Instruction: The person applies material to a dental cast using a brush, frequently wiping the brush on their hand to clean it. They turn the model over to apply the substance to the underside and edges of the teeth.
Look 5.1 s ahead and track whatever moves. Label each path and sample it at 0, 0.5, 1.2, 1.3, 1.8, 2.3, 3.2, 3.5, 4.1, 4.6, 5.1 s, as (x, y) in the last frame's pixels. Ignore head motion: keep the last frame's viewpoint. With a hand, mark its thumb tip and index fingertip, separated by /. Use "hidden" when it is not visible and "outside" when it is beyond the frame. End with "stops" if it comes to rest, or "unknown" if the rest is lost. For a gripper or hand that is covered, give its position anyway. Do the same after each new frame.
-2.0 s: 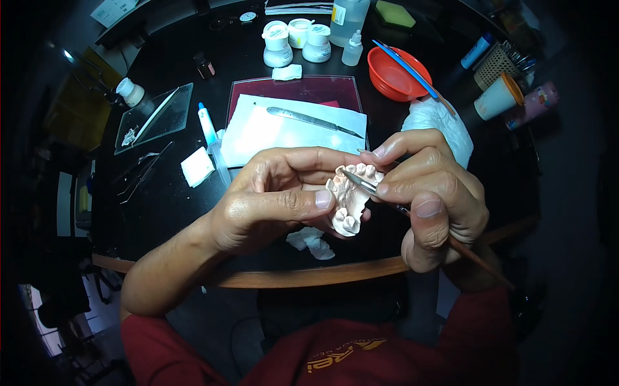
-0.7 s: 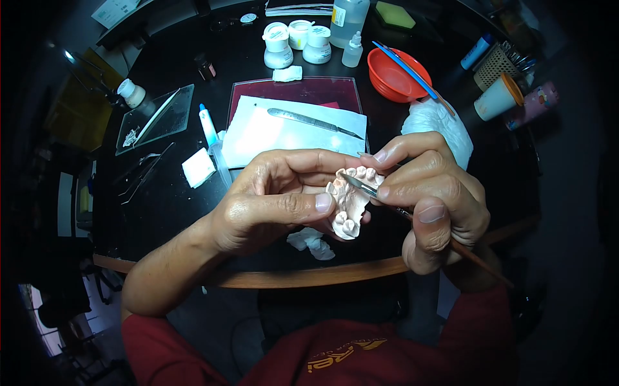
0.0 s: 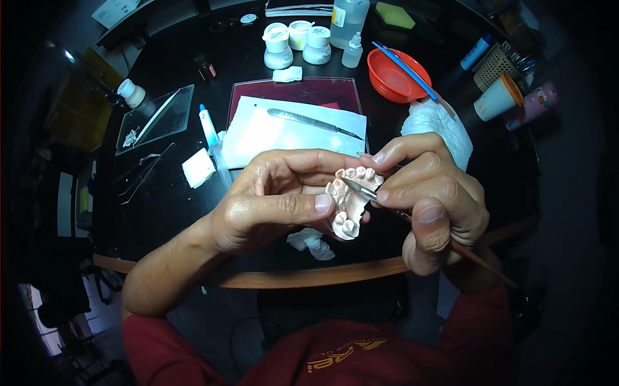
pale plaster dental cast: (351, 200) (352, 200) (352, 200) (352, 200) (351, 201) (352, 196) (347, 182) (345, 182) (347, 184) (328, 194) (329, 197)
wooden-handled brush: (418, 221) (420, 220) (420, 221) (421, 221) (422, 223) (443, 203) (452, 96) (452, 93) (459, 102) (354, 250) (352, 254)
left hand: (324, 201)/(367, 163) (330, 204)/(364, 165) (329, 201)/(368, 163) (329, 201)/(368, 162) (325, 201)/(368, 163) (326, 203)/(362, 161) (317, 199)/(352, 148) (316, 202)/(351, 148) (330, 203)/(355, 153) (330, 224)/(339, 167) (327, 226)/(342, 170)
right hand: (419, 205)/(393, 202) (433, 204)/(396, 197) (435, 205)/(396, 199) (433, 205)/(396, 199) (437, 209)/(397, 200) (471, 174)/(432, 165) (430, 82)/(430, 82) (430, 80)/(434, 80) (440, 88)/(442, 89) (345, 265)/(336, 250) (332, 261)/(324, 240)

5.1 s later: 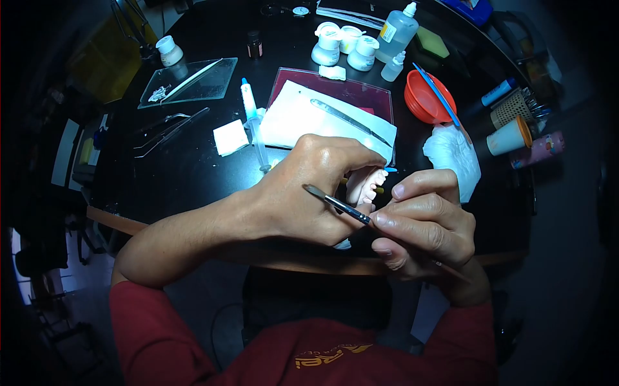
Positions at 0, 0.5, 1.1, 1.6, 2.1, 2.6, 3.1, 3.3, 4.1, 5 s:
pale plaster dental cast: (366, 188) (366, 188) (362, 193) (361, 188) (359, 183) (356, 182) (359, 177) (355, 170) hidden hidden
wooden-handled brush: (392, 235) (400, 233) (397, 233) (400, 223) (389, 232) (374, 260) (399, 220) (371, 262) (367, 262) (395, 213)
left hand: (359, 214)/(381, 167) (363, 209)/(384, 166) (358, 216)/(372, 173) (357, 209)/(370, 169) (355, 192)/(364, 159) (353, 191)/(361, 158) (350, 191)/(358, 156) (346, 184)/(349, 147) (338, 178)/(347, 141) (335, 182)/(353, 142)
right hand: (369, 242)/(373, 219) (379, 251)/(391, 219) (370, 255)/(386, 224) (375, 243)/(391, 211) (363, 252)/(378, 218) (353, 279)/(364, 246) (374, 243)/(391, 210) (349, 277)/(360, 246) (344, 275)/(354, 248) (370, 240)/(387, 206)

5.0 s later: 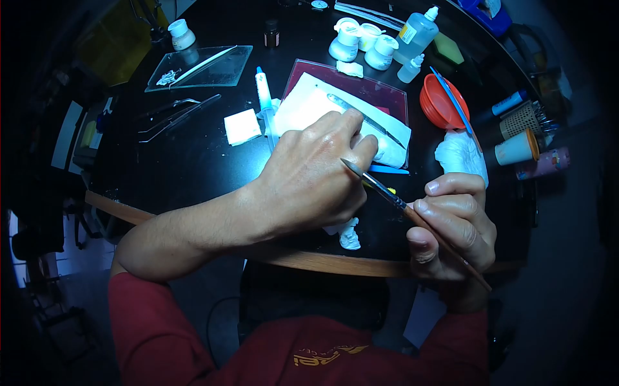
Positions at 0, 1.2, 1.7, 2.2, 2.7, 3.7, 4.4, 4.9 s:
wooden-handled brush: (415, 217) (427, 235) (445, 195) (426, 206) (426, 192) (445, 185) (436, 196) (455, 183)
left hand: (350, 180)/(372, 141) (375, 195)/(399, 180) (383, 208)/(405, 188) (385, 223)/(410, 180) (388, 217)/(412, 178) (377, 225)/(396, 220) (380, 242)/(388, 226) (388, 247)/(406, 227)
right hand: (387, 243)/(409, 210) (405, 252)/(421, 225) (454, 182)/(447, 206) (428, 210)/(424, 208) (437, 189)/(431, 178) (458, 177)/(452, 187) (442, 177)/(450, 207) (463, 165)/(465, 192)

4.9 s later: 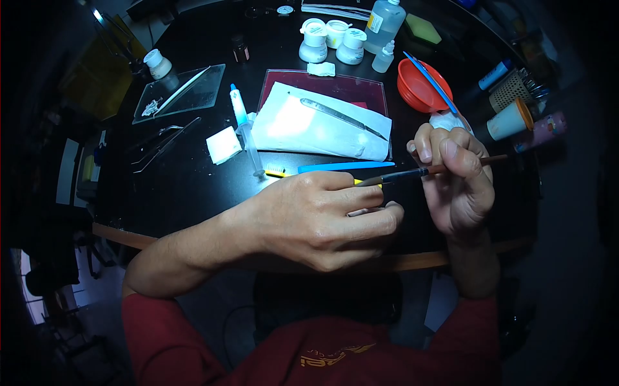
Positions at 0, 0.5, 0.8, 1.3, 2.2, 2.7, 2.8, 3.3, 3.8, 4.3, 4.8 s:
wooden-handled brush: (432, 170) (391, 175) (396, 177) (405, 172) (405, 163) (400, 171) (405, 169) (406, 170) (415, 167) stops
right hand: (437, 149)/(446, 177) (402, 165)/(402, 177) (406, 155)/(402, 181) (416, 134)/(400, 175) (427, 166)/(420, 160) (416, 155)/(415, 178) (419, 150)/(420, 178) (429, 154)/(426, 183) (429, 151)/(433, 176) (424, 156)/(426, 177) (427, 163)/(428, 171)

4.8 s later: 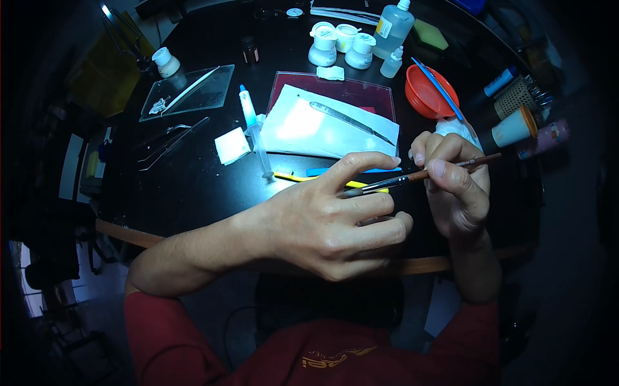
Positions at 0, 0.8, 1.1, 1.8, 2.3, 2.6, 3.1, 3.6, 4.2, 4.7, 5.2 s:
right hand: (435, 170)/(436, 177) (441, 161)/(442, 175) (431, 167)/(435, 179) (429, 171)/(429, 180) (431, 171)/(428, 171) (441, 165)/(438, 175) (430, 160)/(431, 180) (434, 160)/(435, 187) (440, 156)/(443, 189) (430, 159)/(431, 190) (444, 158)/(442, 186)

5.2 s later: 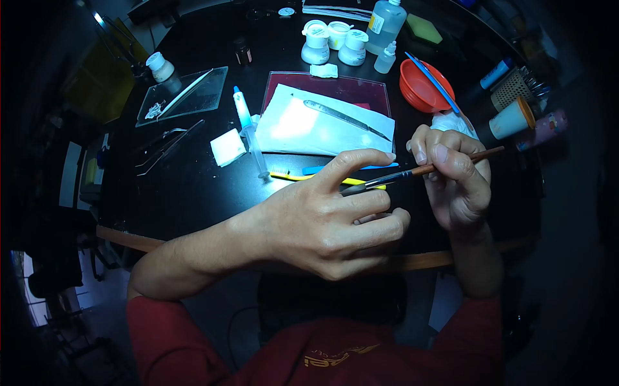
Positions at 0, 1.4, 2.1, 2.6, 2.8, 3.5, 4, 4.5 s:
pale plaster dental cast: hidden hidden hidden (386, 221) (365, 194) (316, 84) (331, 99) (332, 102)
wooden-handled brush: (424, 169) (427, 162) (457, 150) (476, 149) (475, 139) (444, 168) (443, 172) (439, 175)
left hand: (383, 251)/(393, 228) (378, 246)/(389, 227) (377, 234)/(379, 225) (375, 247)/(403, 233) (340, 249)/(397, 164) (269, 66)/(327, 57) (313, 89)/(335, 68) (314, 90)/(336, 70)
right hand: (440, 151)/(439, 180) (444, 146)/(446, 169) (479, 137)/(474, 164) (500, 138)/(493, 164) (492, 132)/(478, 139) (450, 174)/(451, 157) (445, 173)/(443, 159) (441, 176)/(437, 161)

